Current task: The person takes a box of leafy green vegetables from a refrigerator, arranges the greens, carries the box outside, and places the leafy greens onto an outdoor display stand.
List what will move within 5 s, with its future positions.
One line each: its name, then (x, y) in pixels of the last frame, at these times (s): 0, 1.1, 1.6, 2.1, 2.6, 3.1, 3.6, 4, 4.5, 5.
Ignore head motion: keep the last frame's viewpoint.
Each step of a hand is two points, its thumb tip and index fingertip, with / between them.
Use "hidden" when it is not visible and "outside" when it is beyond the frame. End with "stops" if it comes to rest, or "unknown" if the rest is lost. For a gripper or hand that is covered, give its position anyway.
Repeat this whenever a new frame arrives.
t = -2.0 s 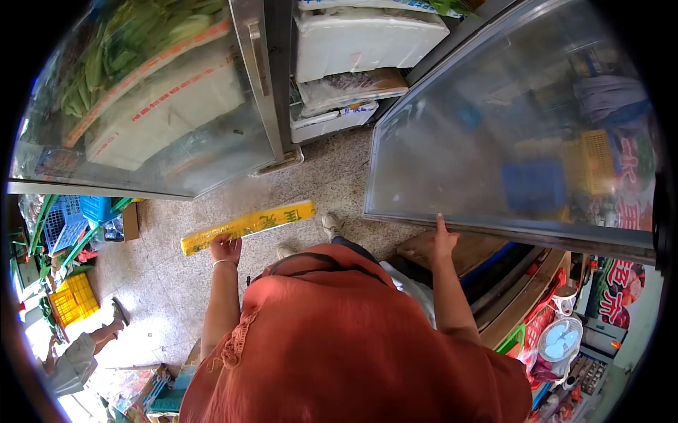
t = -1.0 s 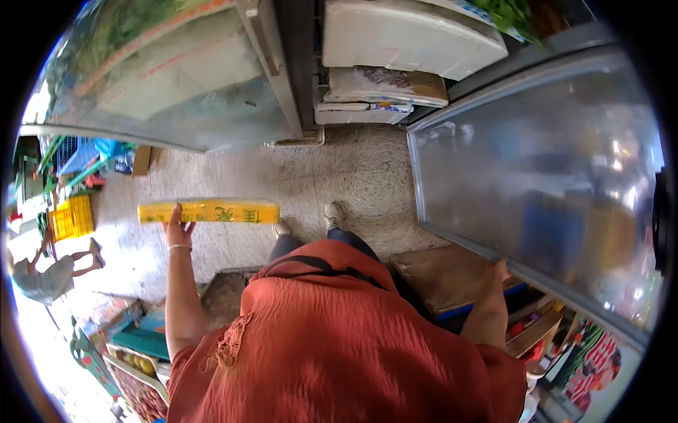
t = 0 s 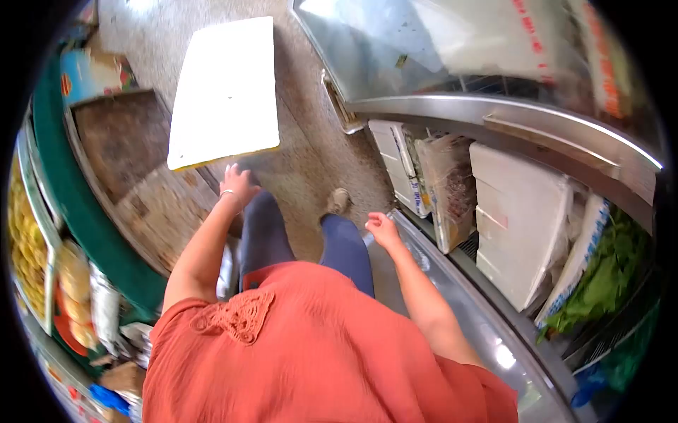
white foam lid with yellow tape: (226, 93) (248, 141) stops
white foam box of leafy greens: (400, 167) (410, 161) (379, 177) (365, 179) (366, 179) (369, 178) (367, 172) stops
clear plastic sheet: hidden (371, 181) (371, 181) (371, 181) (371, 181) (367, 179) (367, 195) (370, 216) (380, 228) (383, 241)
left hand: (253, 188)/(245, 164) (292, 261)/(279, 251) (290, 261)/(280, 252) (291, 262)/(283, 252) (309, 178)/(302, 166) (300, 170)/(297, 173) (354, 237)/(350, 235) (352, 254)/(352, 250) (318, 234)/(316, 233) (341, 235)/(340, 229)
right hand: (365, 225)/(370, 215) (401, 178)/(409, 176) (349, 207)/(353, 205) (312, 203)/(316, 203) (299, 196)/(300, 200) (298, 192)/(298, 195) (364, 184)/(366, 184) (358, 206)/(360, 204) (409, 231)/(410, 227) (397, 270)/(401, 271)

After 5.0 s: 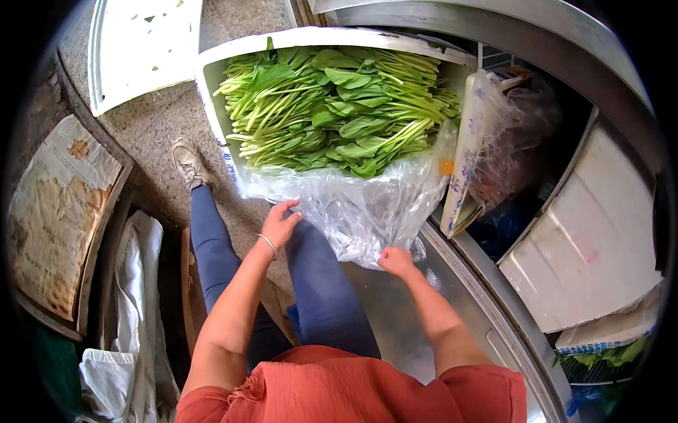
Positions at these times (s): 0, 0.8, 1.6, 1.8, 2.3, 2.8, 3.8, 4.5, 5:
white foam box of leafy greens: (339, 114) (338, 114) (342, 112) (339, 109) (338, 111) (328, 111) (336, 112) (325, 102) (244, 68)
clear plastic sheet: (355, 209) (337, 193) stops
left hand: (298, 216)/(295, 203) (226, 166)/(212, 160) (233, 142)/(217, 136) (236, 139)/(220, 134) (220, 156)/(201, 146) (192, 316)/(182, 310) (205, 147)/(199, 143) (214, 149)/(210, 147) (128, 72)/(126, 68)
right hand: (382, 259)/(386, 259) (430, 155)/(447, 145) (442, 128)/(458, 130) (445, 127)/(456, 124) (440, 140)/(451, 130) (406, 215)/(425, 193) (435, 165)/(439, 171) (430, 154)/(434, 153) (343, 161)/(345, 161)

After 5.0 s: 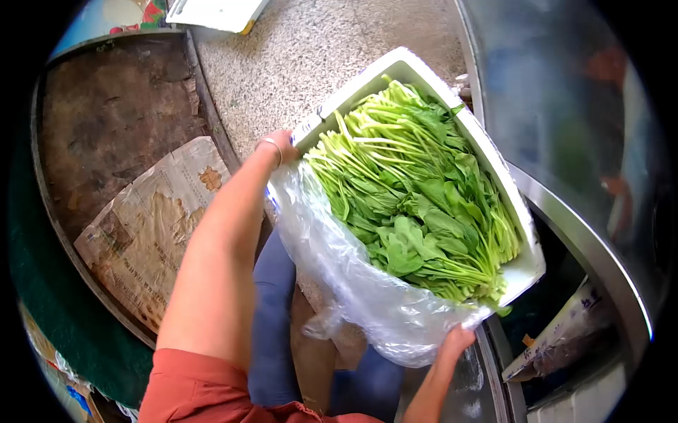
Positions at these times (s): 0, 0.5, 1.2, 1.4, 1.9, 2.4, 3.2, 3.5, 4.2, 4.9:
glass refrigerator door: (461, 386) (461, 386) (461, 386) (461, 386) (461, 386) (461, 386) (461, 386) (461, 386) outside outside
white foam box of leafy greens: (408, 201) (360, 183) (342, 107) (342, 81) (340, 57) stops
clear plastic sheet: (355, 280) (355, 280) (355, 280) (355, 280) (253, 141) (190, 208) (176, 235) (81, 170) (146, 299) (125, 320)
left hand: (298, 155)/(294, 145) (262, 191)/(267, 191) (252, 100)/(255, 106) (239, 59)/(239, 69) (139, 97)/(158, 91) (103, 241)/(119, 242) (138, 348)/(141, 329) (60, 201)/(59, 188) (107, 276)/(96, 234) (99, 348)/(86, 321)
right hand: (460, 318)/(460, 317) (409, 307)/(412, 307) (363, 236)/(365, 231) (331, 174)/(334, 178) (318, 206)/(313, 207) (178, 279)/(187, 271) outside (441, 422)/(453, 408) unknown

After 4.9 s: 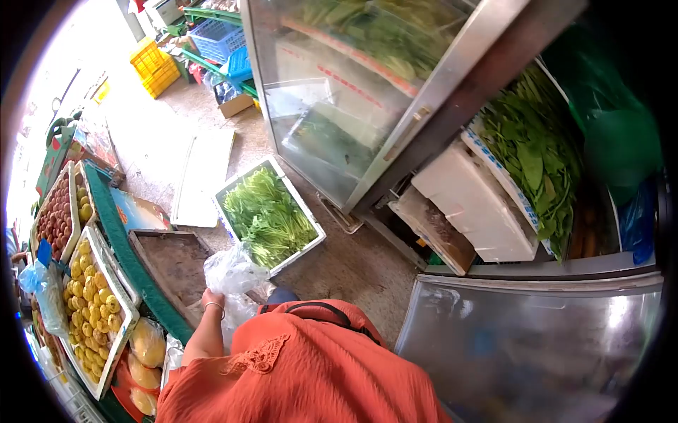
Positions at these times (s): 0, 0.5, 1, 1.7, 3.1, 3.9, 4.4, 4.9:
glass refrigerator door: (519, 344) (497, 340) (470, 302) (341, 207) stops
clear plastic sheet: (233, 280) (198, 263) (193, 279) (70, 299) (96, 296) stops
large bunch of leafy greens: hidden hidden hidden hidden (255, 213) (274, 223) (274, 221) (275, 218)
left hand: (219, 296)/(214, 292) (184, 275)/(181, 274) (188, 286)/(184, 287) (67, 328)/(67, 329) (219, 235)/(218, 236) (277, 218)/(261, 217) (268, 229)/(263, 222) (278, 233)/(268, 224)

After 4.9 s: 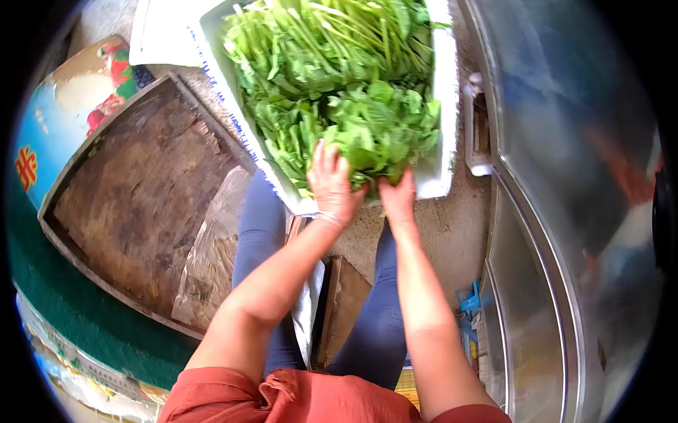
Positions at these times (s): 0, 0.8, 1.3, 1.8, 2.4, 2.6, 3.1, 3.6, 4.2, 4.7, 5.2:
large bunch of leafy greens: (371, 135) (349, 143) (349, 143) (318, 143) (355, 144) (353, 142) (351, 142) (370, 205) (413, 248) (119, 28) (172, 6)
left hand: (363, 184)/(345, 155) (293, 176)/(280, 175) (289, 151)/(297, 151) (282, 142)/(304, 140) (292, 138)/(312, 140) (283, 136)/(313, 140) (281, 143)/(314, 144) (290, 259)/(310, 228) (221, 365)/(281, 298) (43, 126)/(69, 90) (114, 48)/(139, 33)
right hand: (382, 176)/(397, 160) (396, 142)/(421, 135) (380, 145)/(387, 151) (306, 182)/(362, 151) (403, 125)/(393, 133) (406, 124)/(392, 129) (397, 138)/(389, 140) (438, 236)/(425, 229) (519, 313)/(493, 269) unknown

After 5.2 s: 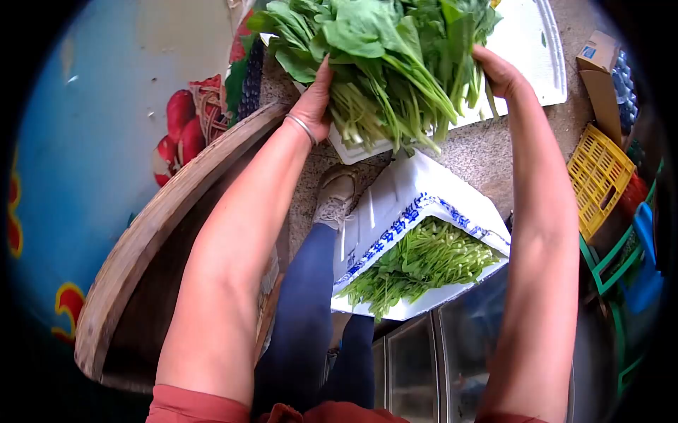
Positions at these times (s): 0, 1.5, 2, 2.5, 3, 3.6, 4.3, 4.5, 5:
large bunch of leafy greens: (387, 58) (318, 106) (330, 89) stops
small bunch of leafy greens: hidden hidden (398, 295) (411, 297) (399, 288) (403, 320) (386, 284) stops
left hand: (327, 59)/(352, 67) (364, 113)/(344, 79) (379, 303)/(376, 299) (396, 298)/(379, 288) (381, 287)/(376, 281) (376, 285)/(373, 278) (375, 284)/(348, 273) (378, 278)/(348, 270) (384, 281)/(363, 268)
right hand: (456, 45)/(445, 57) (509, 133)/(521, 116) (393, 320)/(396, 318) (387, 316)/(400, 307) (384, 302)/(394, 300) (400, 346)/(395, 332) (421, 291)/(434, 292) (417, 285)/(423, 289) (383, 291)/(403, 287)

